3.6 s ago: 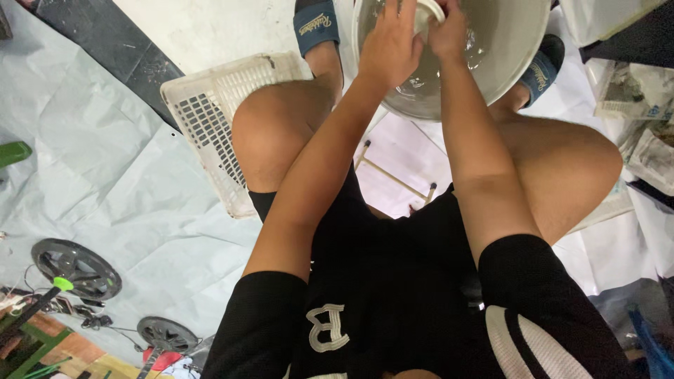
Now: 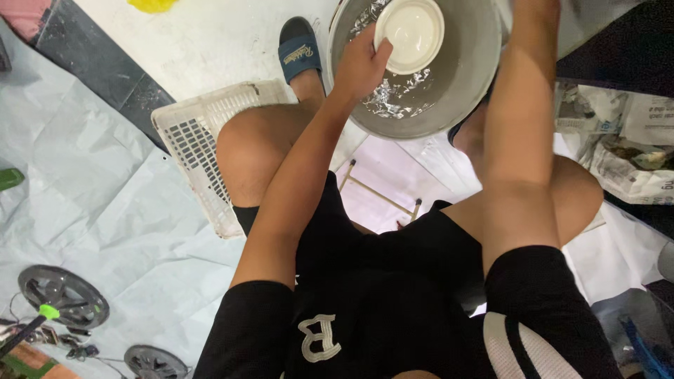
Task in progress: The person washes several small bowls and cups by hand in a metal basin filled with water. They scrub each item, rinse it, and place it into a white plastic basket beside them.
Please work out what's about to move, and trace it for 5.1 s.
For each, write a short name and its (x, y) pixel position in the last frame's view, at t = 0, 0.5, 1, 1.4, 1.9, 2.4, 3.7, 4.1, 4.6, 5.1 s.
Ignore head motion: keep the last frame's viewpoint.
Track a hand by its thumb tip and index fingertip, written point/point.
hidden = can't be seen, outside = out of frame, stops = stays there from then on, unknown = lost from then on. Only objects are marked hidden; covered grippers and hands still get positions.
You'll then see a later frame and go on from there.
small cream bowl: (411, 34) (326, 100) (275, 140) (247, 162) (268, 162) (255, 186) hidden hidden hidden hidden
white teacup with colorful pattern: hidden hidden (436, 72) (426, 74) (409, 78) (423, 81) (403, 81) (410, 56) (394, 69) (383, 72)

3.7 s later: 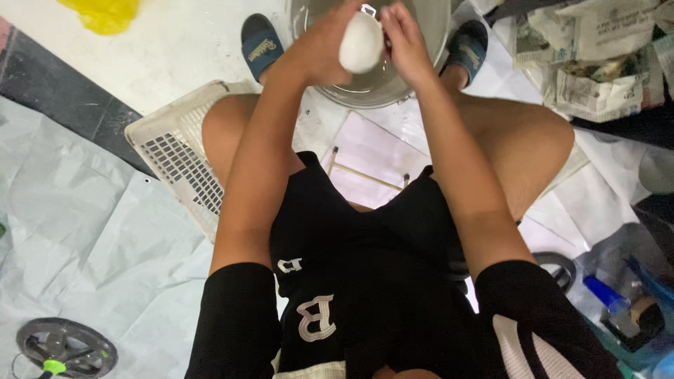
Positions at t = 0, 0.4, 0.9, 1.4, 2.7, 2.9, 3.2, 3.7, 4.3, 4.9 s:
white teacup with colorful pattern: (360, 42) (367, 22) (356, 40) (342, 40) (363, 29) (364, 19) stops
left hand: (350, 74)/(366, 1) (357, 46)/outside (346, 36)/outside (341, 78)/(328, 0) (367, 62)/outside (363, 54)/outside (364, 57)/outside (361, 61)/outside (369, 57)/outside (365, 11)/outside
right hand: (390, 11)/(387, 24) (378, 24)/(382, 20) (370, 40)/(374, 47) (365, 34)/(366, 42) (381, 64)/(361, 39) (375, 70)/(346, 35) (387, 57)/(366, 43) (388, 67)/(364, 49) (391, 64)/(367, 51) (371, 22)/(369, 21)

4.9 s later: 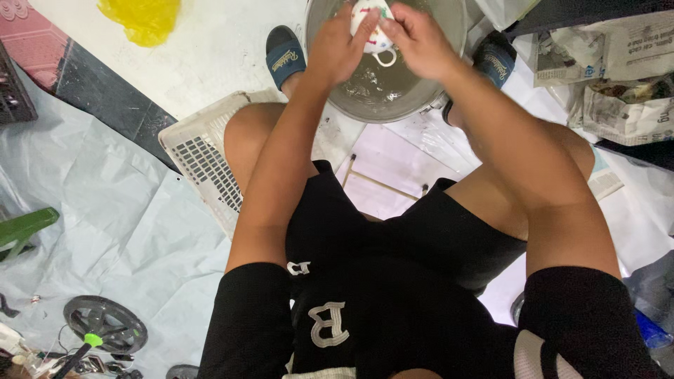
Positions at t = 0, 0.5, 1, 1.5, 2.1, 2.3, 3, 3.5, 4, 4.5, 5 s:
white teacup with colorful pattern: (372, 26) (375, 25) (381, 21) (386, 29) (373, 41) (378, 27) (375, 21) (374, 17) (384, 20) (379, 41) hidden
left hand: (374, 16)/(358, 5) (356, 1)/(365, 13) (377, 29)/(358, 10) (365, 39)/(358, 22) (366, 38)/(356, 25) (368, 27)/(357, 19) (386, 9)/outside outside (396, 6)/outside (396, 61)/(374, 6) unknown
right hand: (381, 27)/(379, 27) (382, 19)/(378, 2) (388, 15)/(389, 16) (387, 58)/(388, 53) (375, 42)/(369, 45) (390, 12)/(381, 16) (401, 8)/outside (406, 16)/(383, 19) (407, 18)/(383, 28) (415, 11)/outside (398, 64)/(392, 23)

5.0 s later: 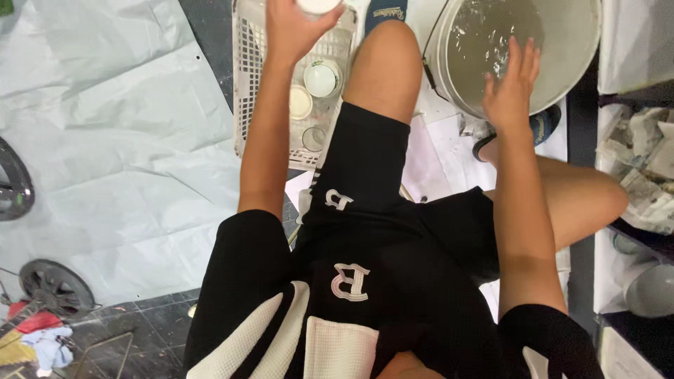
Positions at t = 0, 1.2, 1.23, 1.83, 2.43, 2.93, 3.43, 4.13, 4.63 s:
small clear glass: hidden hidden hidden hidden hidden outside (532, 51) hidden hidden
right hand: (489, 79)/(514, 42) (459, 76)/(485, 38) (461, 75)/(484, 37) (478, 91)/(503, 52) (514, 87)/(543, 50) (542, 83)/(570, 47) (503, 77)/(509, 57) (465, 76)/(477, 73) (461, 71)/(485, 51)

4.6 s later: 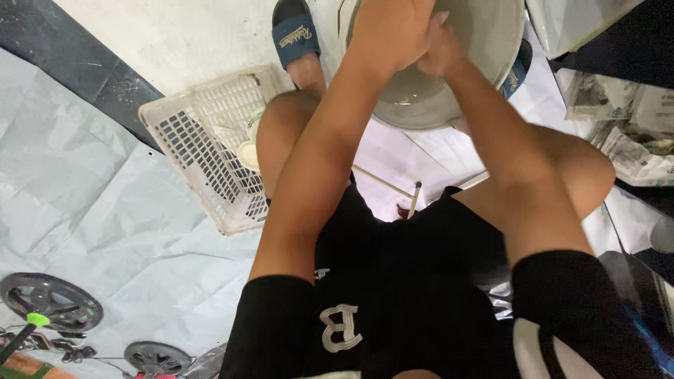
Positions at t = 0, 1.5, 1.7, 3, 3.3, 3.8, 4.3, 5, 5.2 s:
small clear glass: hidden (449, 30) (445, 27) (433, 32) (416, 43) (392, 34) (384, 33) (450, 15) (435, 20)
left hand: (439, 16)/(421, 10) (443, 55)/(452, 18) (440, 56)/(440, 20) (421, 49)/(432, 7) (383, 50)/(378, 24) (378, 48)/(376, 40) (382, 51)/(382, 35) (438, 31)/outside (426, 33)/outside
right hand: (403, 49)/(423, 14) (469, 68)/(456, 39) (455, 72)/(443, 45) (461, 52)/(463, 27) (454, 66)/(452, 40) (453, 68)/(451, 42) (457, 60)/(452, 36) (478, 50)/(460, 26) (457, 60)/(444, 29)

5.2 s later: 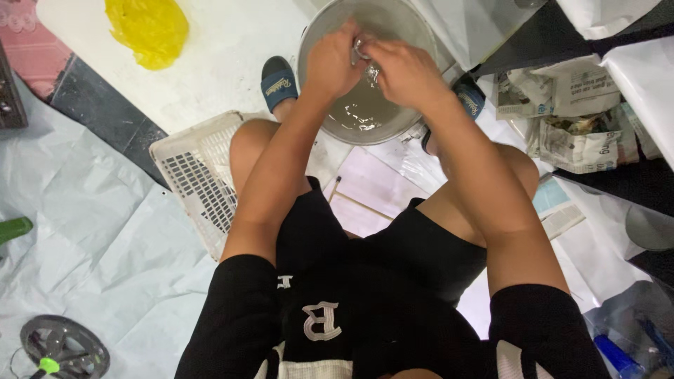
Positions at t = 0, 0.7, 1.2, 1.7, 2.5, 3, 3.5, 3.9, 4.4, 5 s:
small clear glass: (363, 48) (358, 58) (360, 55) (361, 60) hidden hidden (372, 53) (376, 59) stops
left hand: (365, 62)/(356, 35) (363, 76)/(353, 46) (362, 68)/(359, 42) (360, 76)/(352, 57) (365, 72)/(358, 67) (367, 85)/(354, 66) (376, 63)/(376, 50) (377, 72)/(370, 29) (378, 65)/(374, 22) (381, 69)/(381, 23)
right hand: (385, 73)/(367, 51) (361, 78)/(358, 62) (368, 69)/(367, 58) (387, 75)/(383, 61) (392, 75)/(390, 56) (399, 68)/(397, 49) (393, 69)/(378, 47) (379, 82)/(370, 62) (381, 82)/(375, 55) (376, 83)/(368, 61)

